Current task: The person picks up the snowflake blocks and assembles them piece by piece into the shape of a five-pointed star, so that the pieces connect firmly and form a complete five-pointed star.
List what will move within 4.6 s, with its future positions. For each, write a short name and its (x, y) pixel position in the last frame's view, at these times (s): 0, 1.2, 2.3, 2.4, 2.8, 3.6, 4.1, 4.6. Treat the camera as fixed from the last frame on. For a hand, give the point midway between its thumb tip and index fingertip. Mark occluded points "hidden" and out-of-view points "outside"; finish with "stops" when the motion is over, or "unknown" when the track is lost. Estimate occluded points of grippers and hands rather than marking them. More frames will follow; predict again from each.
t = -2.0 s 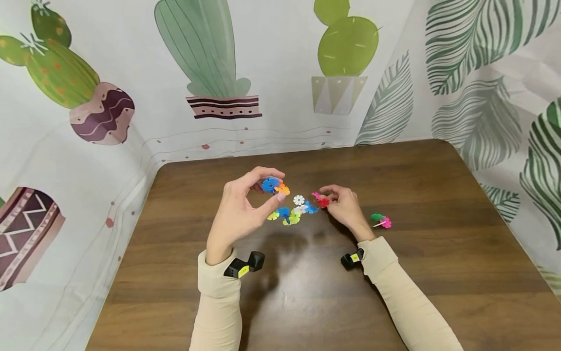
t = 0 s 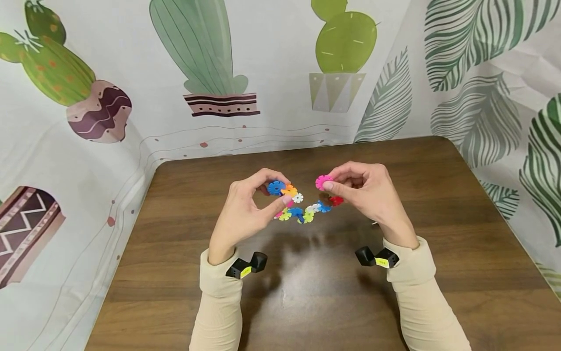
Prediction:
multicolored snowflake block star assembly: (299, 209) (305, 211) (310, 216) (310, 216) (311, 216) (311, 218) (312, 217) (321, 213)
pink snowflake block: (323, 182) (310, 197) (315, 196) (315, 196) (316, 197) (315, 197) (317, 194) (323, 194)
left hand: (290, 194) (297, 198) (303, 200) (303, 200) (304, 201) (305, 201) (307, 199) (309, 197)
right hand: (327, 184) (313, 198) (317, 198) (317, 197) (318, 198) (317, 199) (317, 196) (331, 193)

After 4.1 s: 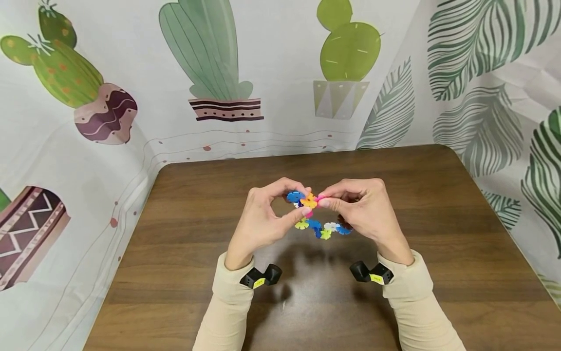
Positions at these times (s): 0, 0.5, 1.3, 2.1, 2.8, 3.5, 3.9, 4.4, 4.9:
multicolored snowflake block star assembly: (315, 222) (324, 218) (325, 222) (303, 216) (300, 216) (296, 214) (298, 215) (303, 215) (309, 220)
pink snowflake block: (320, 200) (326, 200) (321, 205) (301, 197) (295, 195) (290, 192) (292, 194) (295, 194) (299, 198)
green, pink and white snowflake block cluster: hidden hidden hidden (382, 225) (382, 226) (381, 221) (375, 208) (371, 188) (368, 179)
left hand: (310, 205) (313, 202) (323, 205) (301, 197) (295, 193) (290, 191) (291, 193) (294, 193) (296, 197)
right hand: (320, 202) (335, 198) (329, 209) (388, 206) (390, 224) (386, 226) (381, 212) (377, 192) (376, 180)

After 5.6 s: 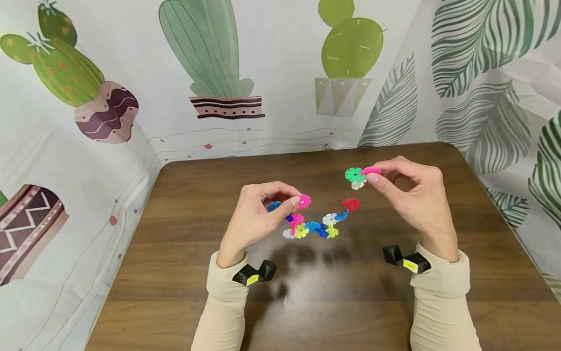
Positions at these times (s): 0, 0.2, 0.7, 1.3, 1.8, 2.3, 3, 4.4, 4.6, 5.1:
multicolored snowflake block star assembly: (311, 223) (312, 224) (314, 225) (315, 227) (315, 228) (316, 227) (315, 225) (318, 216) (317, 213) (335, 209)
pink snowflake block: (303, 201) (305, 203) (309, 205) (311, 207) (312, 210) (314, 208) (314, 207) (305, 200) (302, 194) (315, 197)
green, pink and white snowflake block cluster: (361, 175) (360, 178) (345, 190) (333, 200) (332, 202) (333, 201) (333, 203) (320, 184) (315, 180) (324, 184)
left hand: (302, 201) (304, 203) (310, 206) (311, 208) (313, 210) (314, 207) (315, 207) (304, 195) (301, 192) (298, 188)
right hand: (371, 176) (367, 177) (352, 191) (339, 202) (337, 204) (339, 204) (339, 204) (348, 203) (347, 204) (360, 195)

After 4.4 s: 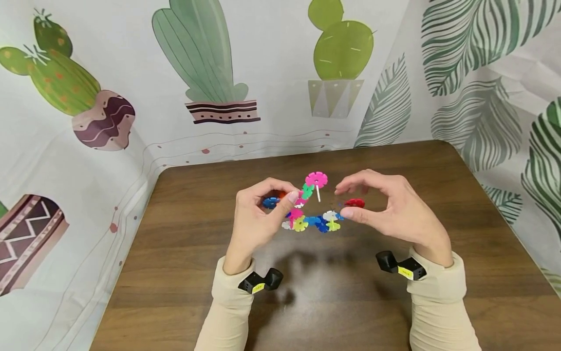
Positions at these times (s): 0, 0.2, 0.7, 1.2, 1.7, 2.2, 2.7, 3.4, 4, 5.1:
multicolored snowflake block star assembly: (313, 216) (312, 214) (330, 209) (343, 204) (347, 203) (348, 205) (348, 205) (340, 210) (328, 222) (323, 226)
pink snowflake block: (300, 201) (296, 195) (310, 198) (324, 190) (328, 189) (328, 192) (328, 191) (319, 195) hidden hidden
green, pink and white snowflake block cluster: (314, 185) (310, 181) (318, 184) (329, 174) (334, 172) (334, 174) (334, 174) (324, 177) (305, 186) (298, 194)
white snowflake block: (299, 206) (299, 206) hidden hidden hidden (294, 209) (291, 196) (300, 193) (322, 204) (321, 211)
left hand: (298, 196) (295, 193) (293, 189) (302, 193) (304, 202) (295, 208) (291, 195) (300, 191) (323, 207) (322, 214)
right hand: (342, 202) (341, 204) (354, 194) (371, 189) (379, 188) (380, 189) (380, 189) (369, 192) (349, 202) (342, 212)

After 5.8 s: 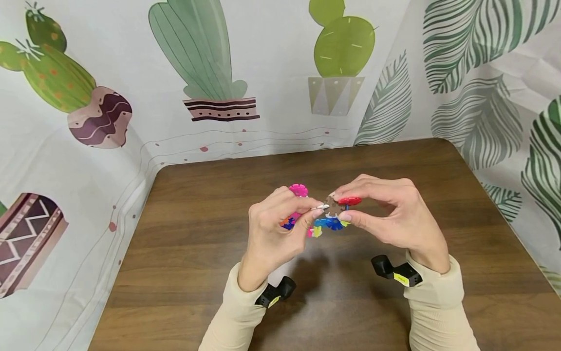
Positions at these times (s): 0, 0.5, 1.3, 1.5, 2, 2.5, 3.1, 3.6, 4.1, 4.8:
multicolored snowflake block star assembly: (322, 222) (319, 221) (324, 218) (325, 218) (325, 216) (325, 216) (330, 214) stops
green, pink and white snowflake block cluster: (298, 191) (297, 185) (305, 190) (300, 188) (297, 188) (301, 189) (305, 191) (307, 193) stops
white snowflake block: (322, 207) (320, 204) (324, 200) (326, 198) (326, 198) (326, 197) (332, 197) stops
left hand: (323, 210) (318, 203) (312, 196) (307, 195) (302, 194) (307, 194) (310, 201) (312, 203) stops
right hand: (341, 211) (341, 206) (348, 201) (350, 198) (350, 197) (339, 198) stops

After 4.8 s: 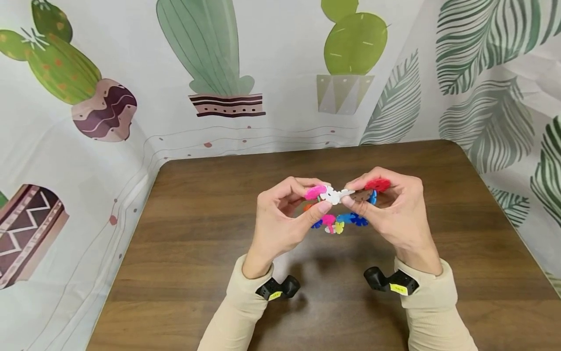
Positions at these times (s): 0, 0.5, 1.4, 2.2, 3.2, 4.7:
multicolored snowflake block star assembly: (339, 216) (336, 216) (318, 211) (314, 245) (323, 239) (323, 236)
pink snowflake block: hidden hidden (308, 190) (300, 228) (307, 223) (304, 221)
green, pink and white snowflake block cluster: (319, 193) (317, 190) (325, 173) (308, 207) (306, 201) (304, 198)
white snowflake block: (343, 195) (341, 194) (334, 196) (323, 228) (327, 212) (331, 214)
left hand: (323, 204) (322, 195) (284, 189) (317, 209) (315, 202) (313, 200)
right hand: (348, 196) (348, 194) (346, 191) (326, 227) (327, 210) (333, 221)

